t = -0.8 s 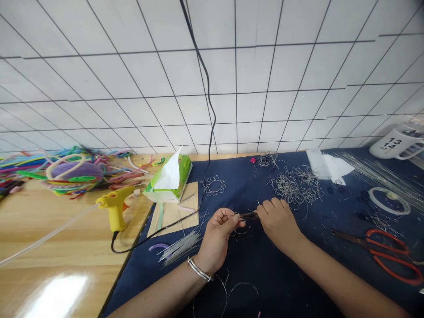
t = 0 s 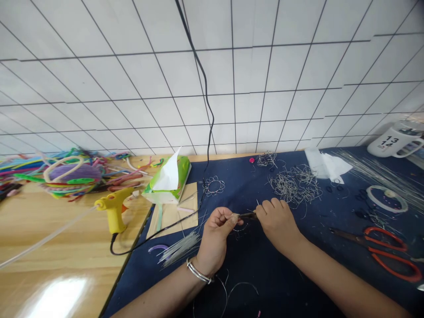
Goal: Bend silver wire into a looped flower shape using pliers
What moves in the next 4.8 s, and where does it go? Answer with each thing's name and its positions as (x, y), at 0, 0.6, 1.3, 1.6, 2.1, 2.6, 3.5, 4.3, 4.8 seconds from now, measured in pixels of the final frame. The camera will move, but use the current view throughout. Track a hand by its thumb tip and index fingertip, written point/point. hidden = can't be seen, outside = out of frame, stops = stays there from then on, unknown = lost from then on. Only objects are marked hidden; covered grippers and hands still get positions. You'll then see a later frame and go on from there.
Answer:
right hand: (263, 211)/(263, 217) (263, 211)/(264, 216) (262, 211)/(263, 217) (262, 218)/(261, 223) (255, 223)/(259, 227) (264, 214)/(262, 220) (263, 216)/(261, 221) stops

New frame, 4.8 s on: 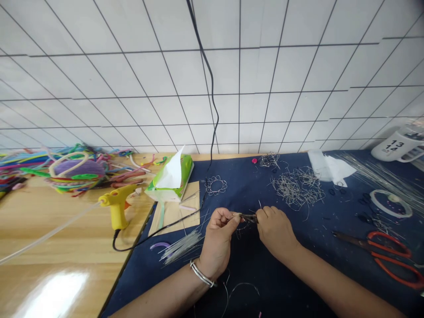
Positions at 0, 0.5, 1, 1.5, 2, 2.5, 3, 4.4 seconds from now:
looped silver wire flower: (242, 225) (242, 229) (245, 236) (246, 231) (247, 227) (246, 226) (246, 228) (247, 232)
left hand: (238, 216)/(233, 217) (241, 217)/(243, 217) (245, 221)/(248, 226) (244, 218)/(247, 223) (244, 219)/(246, 225) (242, 220)/(244, 227) (242, 220)/(243, 228) (241, 215)/(243, 221)

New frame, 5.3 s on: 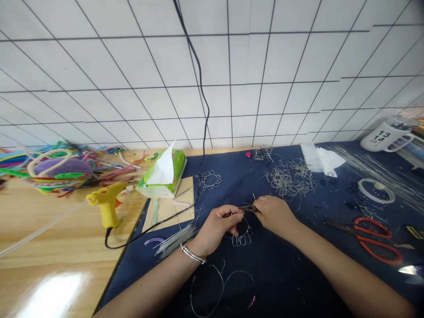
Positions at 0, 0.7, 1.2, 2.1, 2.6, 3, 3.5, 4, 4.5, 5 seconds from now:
looped silver wire flower: (241, 232) (237, 225) (239, 224) (238, 217) (238, 214) (237, 214) (238, 214) (238, 215) (238, 216) (237, 219)
left hand: (242, 215)/(243, 215) (234, 208)/(233, 212) (231, 207)/(230, 210) (234, 210)/(236, 205) (232, 208)/(234, 199) (232, 206)/(235, 201) (232, 206)/(236, 204) stops

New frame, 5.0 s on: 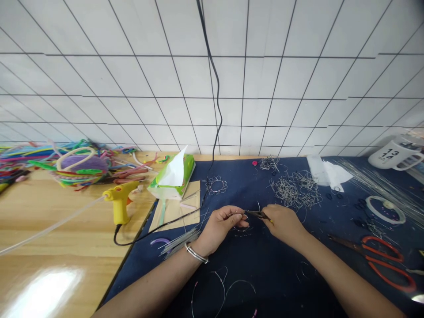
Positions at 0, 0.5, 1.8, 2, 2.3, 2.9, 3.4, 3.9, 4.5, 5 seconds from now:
right hand: (264, 217)/(267, 221) (264, 215)/(263, 217) (268, 213)/(267, 218) (268, 213)/(266, 217) (267, 215)/(265, 219) (263, 218)/(264, 222) (263, 218)/(265, 222) (262, 220)/(264, 224) (260, 221)/(263, 225) (255, 222)/(261, 227)

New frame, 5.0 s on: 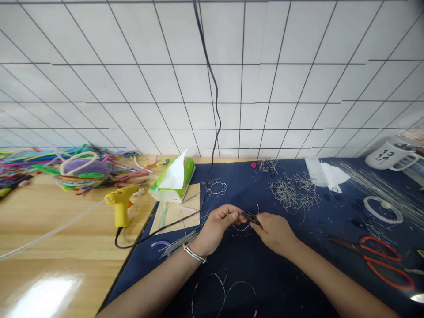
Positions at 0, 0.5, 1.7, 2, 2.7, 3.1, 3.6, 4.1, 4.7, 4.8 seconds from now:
dark needle-nose pliers: (253, 218) (254, 218) (254, 219) (254, 219) (255, 221) (256, 217) (257, 221) (257, 225) (253, 227) (258, 221)
looped silver wire flower: (242, 227) (241, 226) (239, 224) (238, 225) (238, 223) (240, 224) (240, 224) (240, 222) (235, 221) (236, 221)
left hand: (238, 213)/(242, 213) (234, 211)/(239, 212) (234, 212)/(236, 214) (234, 213)/(236, 217) (233, 210)/(236, 214) (235, 215)/(238, 220) (236, 217)/(239, 220) (236, 216)/(239, 220) (230, 211)/(233, 215) (231, 213)/(234, 217)
right hand: (254, 223)/(260, 228) (256, 221)/(261, 226) (258, 222)/(262, 226) (259, 222)/(263, 226) (259, 222)/(263, 226) (259, 221)/(265, 225) (261, 223)/(265, 227) (265, 226)/(266, 229) (266, 227)/(265, 230) (268, 222)/(268, 226)

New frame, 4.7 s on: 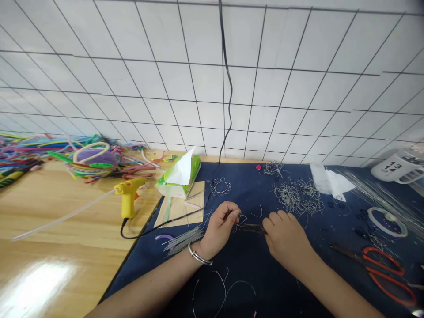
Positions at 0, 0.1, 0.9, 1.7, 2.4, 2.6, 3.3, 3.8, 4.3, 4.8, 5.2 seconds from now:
dark needle-nose pliers: (258, 229) (263, 223) (260, 224) (260, 223) (261, 223) (262, 221) (261, 222) (261, 224) (267, 232) (264, 228) (261, 227)
looped silver wire flower: (240, 221) (242, 220) (246, 225) (249, 229) (249, 233) (249, 231) (248, 233) (247, 232) (247, 238) stops
left hand: (237, 211)/(239, 215) (237, 213)/(240, 217) (240, 219)/(244, 222) (246, 221)/(247, 221) (247, 219)/(248, 221) (246, 219)/(248, 220) (246, 221)/(248, 219) (245, 223)/(251, 221) (249, 227)/(256, 227) (248, 224)/(250, 220) (247, 223)/(254, 219)
right hand: (270, 229)/(269, 233) (273, 225)/(272, 228) (270, 225)/(271, 229) (270, 226)/(271, 230) (272, 223)/(271, 227) (275, 222)/(273, 227) (271, 223)/(272, 228) (265, 227)/(270, 233) (264, 242)/(269, 252) (263, 234)/(273, 240) (261, 232)/(268, 235)

